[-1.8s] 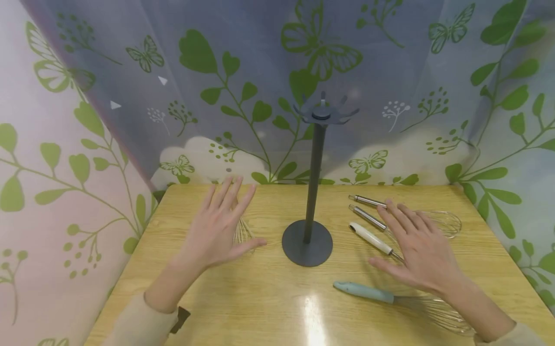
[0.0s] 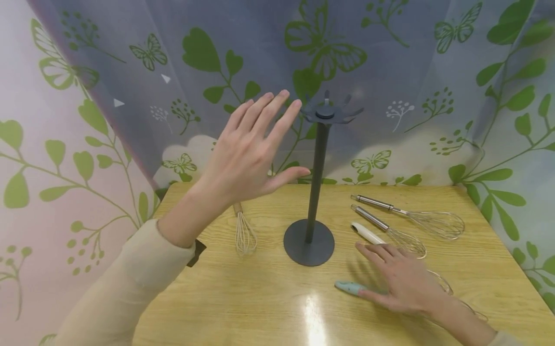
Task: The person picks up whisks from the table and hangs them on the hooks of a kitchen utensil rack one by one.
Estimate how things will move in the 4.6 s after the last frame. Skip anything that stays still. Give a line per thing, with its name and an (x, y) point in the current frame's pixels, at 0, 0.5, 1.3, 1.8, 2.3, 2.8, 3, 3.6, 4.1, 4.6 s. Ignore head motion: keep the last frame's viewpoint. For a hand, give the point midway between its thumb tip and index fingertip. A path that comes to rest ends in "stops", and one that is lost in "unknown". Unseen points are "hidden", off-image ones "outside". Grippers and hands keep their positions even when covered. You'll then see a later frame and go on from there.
whisk with light blue handle: (356, 289) (356, 289) (356, 289) (356, 289) (356, 289) (368, 293) (368, 294) (367, 295) (365, 290) (362, 286)
left hand: (304, 141) (312, 133) (323, 136) (322, 138) (319, 138) (318, 132) (317, 129) (319, 125) stops
right hand: (353, 262) (347, 271) (347, 279) (347, 281) (348, 283) (347, 283) (347, 283) (347, 285) (347, 282) (346, 277)

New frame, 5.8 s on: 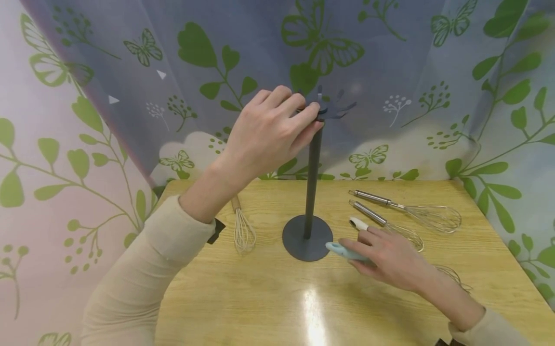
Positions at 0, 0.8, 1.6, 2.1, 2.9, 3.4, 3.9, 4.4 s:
whisk with light blue handle: (362, 258) (361, 242) (366, 229) (368, 221) (367, 204) (366, 193) (368, 181) (371, 172)
right hand: (341, 248) (338, 232) (338, 215) (338, 205) (341, 183) (343, 168) (349, 153) (354, 145)

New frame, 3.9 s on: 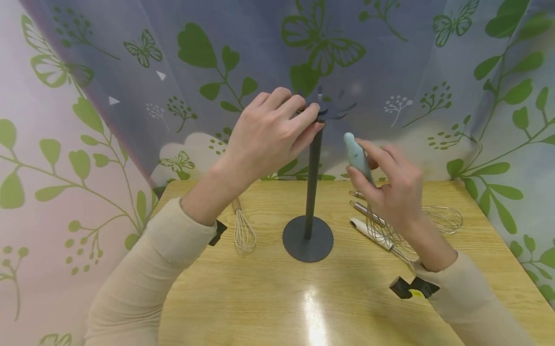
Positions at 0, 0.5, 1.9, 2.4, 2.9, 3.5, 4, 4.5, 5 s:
whisk with light blue handle: (370, 183) (373, 173) (373, 162) (370, 161) (369, 160) (370, 161) (366, 161) (361, 163) (354, 165)
right hand: (350, 154) (355, 146) (353, 131) (350, 132) (349, 131) (348, 130) (344, 131) (341, 133) (338, 137)

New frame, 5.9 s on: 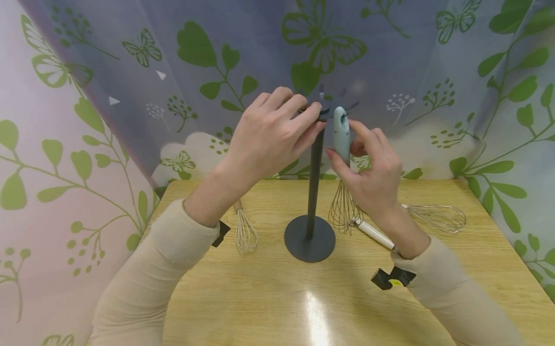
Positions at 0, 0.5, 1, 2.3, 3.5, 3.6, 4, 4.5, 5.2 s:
whisk with light blue handle: (343, 168) (336, 170) (336, 170) (333, 174) stops
right hand: (336, 139) (333, 138) (333, 139) (348, 157) (355, 188) (355, 190) (357, 197) (362, 205) (362, 215)

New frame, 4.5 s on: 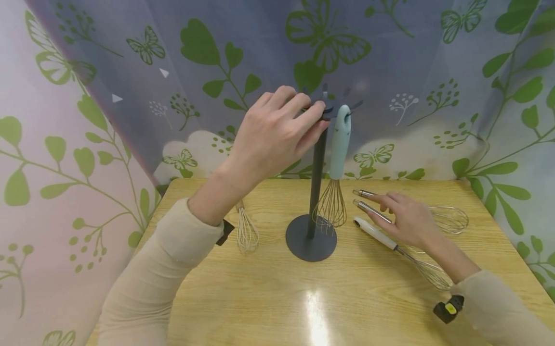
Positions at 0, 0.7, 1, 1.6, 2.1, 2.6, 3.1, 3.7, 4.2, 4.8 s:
right hand: (364, 205) (364, 215) (364, 218) (367, 222) (366, 221) (364, 223) stops

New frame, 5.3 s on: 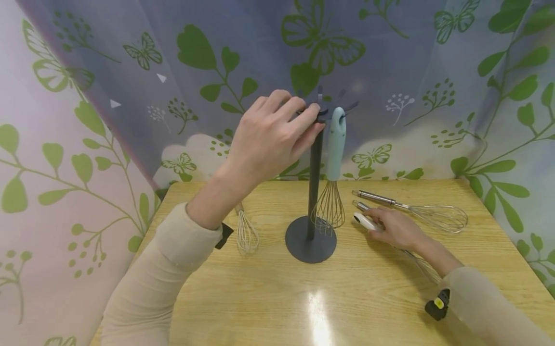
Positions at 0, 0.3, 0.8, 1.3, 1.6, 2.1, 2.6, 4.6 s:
whisk with white handle: (395, 244) (394, 241) (392, 236) (389, 231) (387, 229) (385, 225) (382, 219) (368, 189)
right hand: (360, 220) (360, 217) (358, 210) (355, 206) (353, 203) (352, 199) (351, 193) (353, 165)

